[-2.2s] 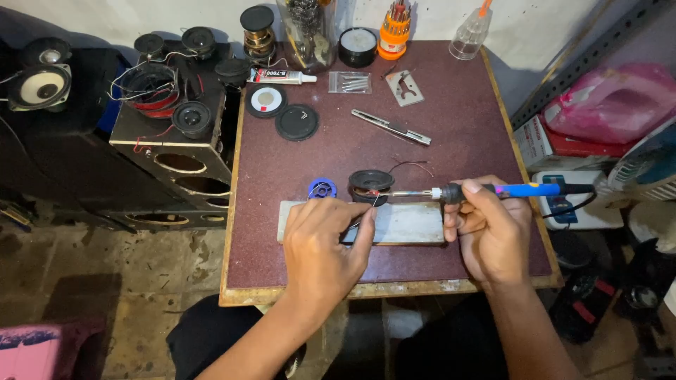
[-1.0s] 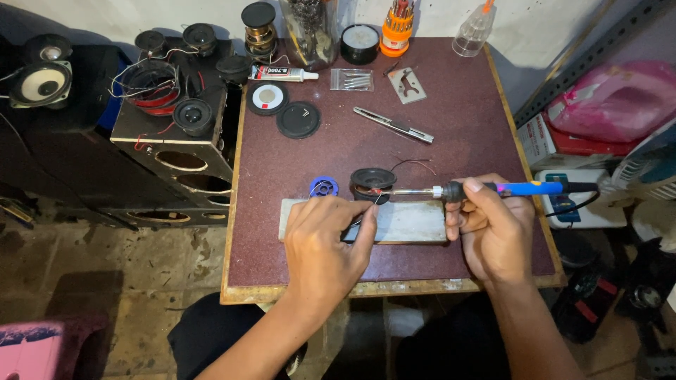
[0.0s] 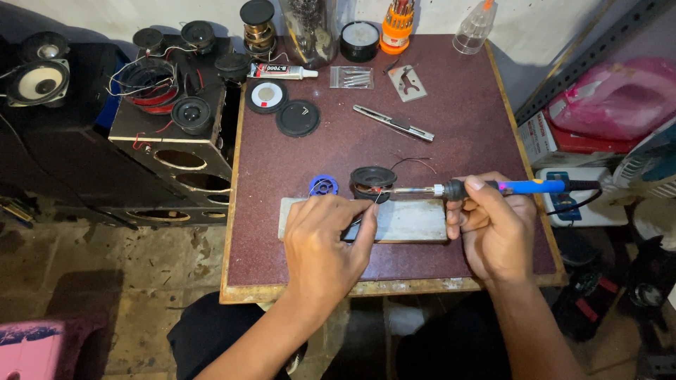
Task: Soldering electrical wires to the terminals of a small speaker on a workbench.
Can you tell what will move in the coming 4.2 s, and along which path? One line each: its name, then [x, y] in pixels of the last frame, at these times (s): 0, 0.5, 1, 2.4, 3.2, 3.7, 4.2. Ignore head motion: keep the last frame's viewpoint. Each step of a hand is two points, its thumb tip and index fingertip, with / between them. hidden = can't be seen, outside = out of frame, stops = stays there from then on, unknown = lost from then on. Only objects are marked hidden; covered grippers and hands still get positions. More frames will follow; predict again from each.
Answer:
left hand: [371, 207]/[372, 209] [371, 208]/[372, 209] [369, 209]/[372, 211] [367, 210]/[370, 211] [382, 192]/[375, 183] [368, 197]/[375, 183] [372, 190]/[369, 152]
right hand: [471, 181]/[461, 188] [472, 180]/[463, 188] [474, 180]/[464, 187] [487, 182]/[470, 181] [488, 178]/[480, 148] [489, 179]/[478, 151] [473, 178]/[472, 146]

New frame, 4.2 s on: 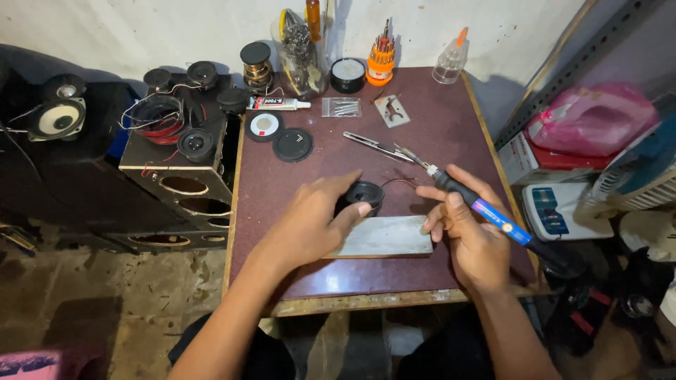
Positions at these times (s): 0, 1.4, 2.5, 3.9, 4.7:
left hand: [361, 207]/[358, 174] [328, 216]/[325, 208] [354, 217]/[354, 220] stops
right hand: [451, 195]/[450, 166] [467, 195]/[460, 174] [463, 196]/[450, 205] [458, 194]/[444, 196] [456, 195]/[443, 196]

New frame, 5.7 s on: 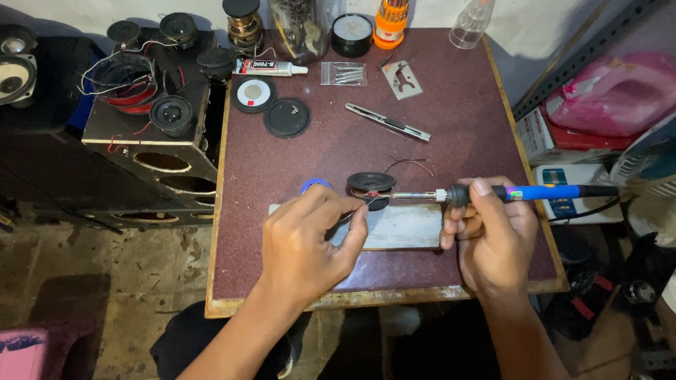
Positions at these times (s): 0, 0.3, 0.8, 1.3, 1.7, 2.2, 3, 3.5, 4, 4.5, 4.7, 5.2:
blue soldering iron: [499, 194] [498, 194] [498, 194] [506, 186] [503, 187] [502, 186] [504, 187] [504, 185] [497, 186] [477, 182] [477, 192] [466, 196]
small black speaker with red terminals: [371, 189] [371, 189] [371, 189] [371, 189] [371, 189] [371, 188] [368, 191] [372, 189] [374, 188] [421, 202] [422, 210] [419, 213]
left hand: [361, 208]/[365, 210] [361, 206]/[364, 210] [362, 207]/[364, 211] [348, 194]/[353, 188] [370, 208]/[361, 141] [375, 192]/[364, 174] [285, 141]/[293, 121] [373, 201]/[373, 173] [375, 206]/[374, 169] [420, 229]/[409, 183] [424, 240]/[409, 198] [426, 245]/[421, 207]
right hand: [478, 183]/[462, 182] [478, 182]/[461, 181] [478, 183]/[461, 182] [496, 177]/[474, 166] [495, 177]/[477, 164] [492, 177]/[475, 162] [493, 178]/[476, 161] [493, 177]/[479, 159] [486, 180]/[473, 162] [447, 203]/[445, 141] [457, 206]/[445, 152] [451, 200]/[432, 158]

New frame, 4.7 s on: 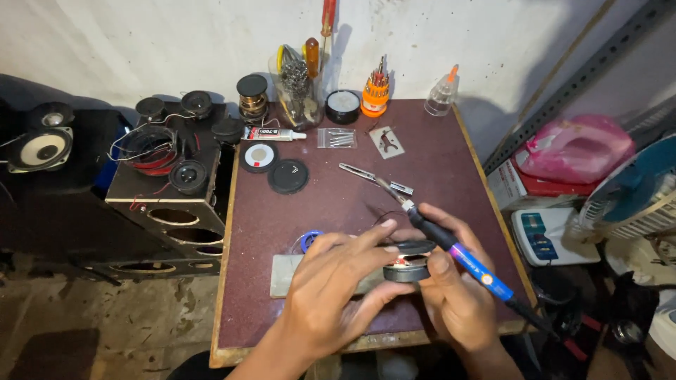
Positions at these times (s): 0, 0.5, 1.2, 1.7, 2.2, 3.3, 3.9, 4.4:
blue soldering iron: [450, 244] [443, 247] [446, 250] [453, 248] [454, 249] [493, 228] [494, 226] [499, 222]
small black speaker with red terminals: [407, 260] [404, 262] [412, 262] [408, 263] [409, 267] [370, 241] stops
left hand: [408, 287]/[393, 252] [409, 291]/[403, 259] [403, 281]/[405, 265] [410, 286]/[393, 247] [408, 285]/[393, 241] [369, 262]/[368, 222] [361, 248]/[348, 201] [337, 310]/[333, 208]
right hand: [434, 257]/[423, 210] [430, 251]/[414, 214] [425, 256]/[420, 215] [434, 263]/[427, 212] [434, 276]/[428, 214] [469, 222]/[476, 191] [473, 216]/[479, 187] [506, 213]/[482, 187]

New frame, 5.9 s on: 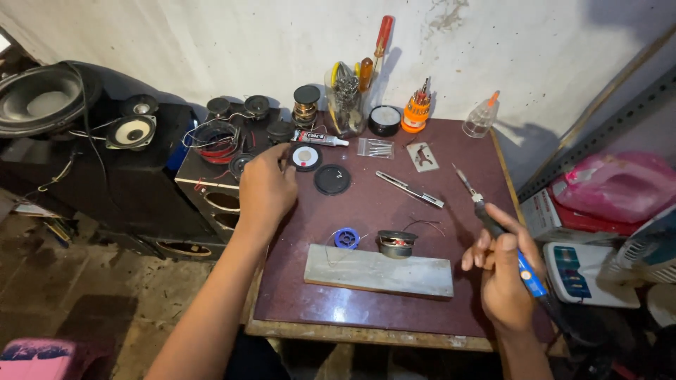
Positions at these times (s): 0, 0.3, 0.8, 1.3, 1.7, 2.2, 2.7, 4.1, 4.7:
blue soldering iron: [504, 240] [497, 234] [449, 235] [441, 234] [449, 236] [451, 238] [450, 233] stops
black disc with white centre: [305, 157] [305, 157] [306, 157] [304, 159] [298, 152] [382, 217] [390, 223] stops
left hand: [286, 170]/[295, 154] [308, 174]/[313, 164] [300, 167]/[293, 154] [298, 167]/[280, 136] [285, 155]/[277, 135] [371, 211]/[375, 195] [337, 223]/[340, 227] [382, 258]/[392, 230] [386, 259]/[395, 233]
right hand: [508, 238]/[491, 207] [479, 230]/[484, 206] [422, 241]/[424, 210] [417, 237]/[416, 212] [421, 235]/[421, 213] [422, 238]/[423, 218] [422, 235]/[422, 214] [417, 237]/[422, 209] [412, 239]/[419, 211]

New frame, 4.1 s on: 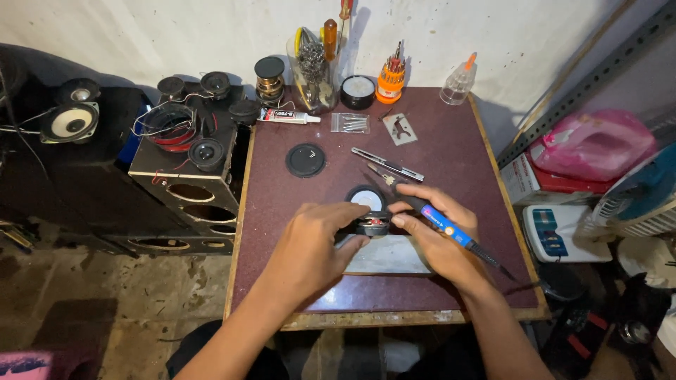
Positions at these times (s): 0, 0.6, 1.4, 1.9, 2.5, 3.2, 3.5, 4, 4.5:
blue soldering iron: [427, 210] [424, 210] [507, 196] [528, 198] [522, 200] [534, 202] [545, 205] [530, 203] [455, 235]
short thin black wire: [401, 199] [401, 199] [401, 199] [401, 199] [403, 198] hidden hidden hidden [400, 229]
left hand: [360, 241]/[369, 211] [364, 242]/[372, 214] [349, 228]/[335, 185] [344, 197]/[345, 182] [398, 190]/[396, 185] [411, 183]/[405, 172] [418, 145]/[422, 139] [378, 196]/[383, 191] [390, 226]/[395, 224]
right hand: [396, 215]/[399, 186] [391, 218]/[396, 188] [487, 188]/[497, 165] [519, 183]/[513, 170] [513, 183]/[507, 172] [529, 186]/[523, 172] [532, 191]/[539, 178] [517, 192]/[521, 174] [413, 237]/[429, 207]

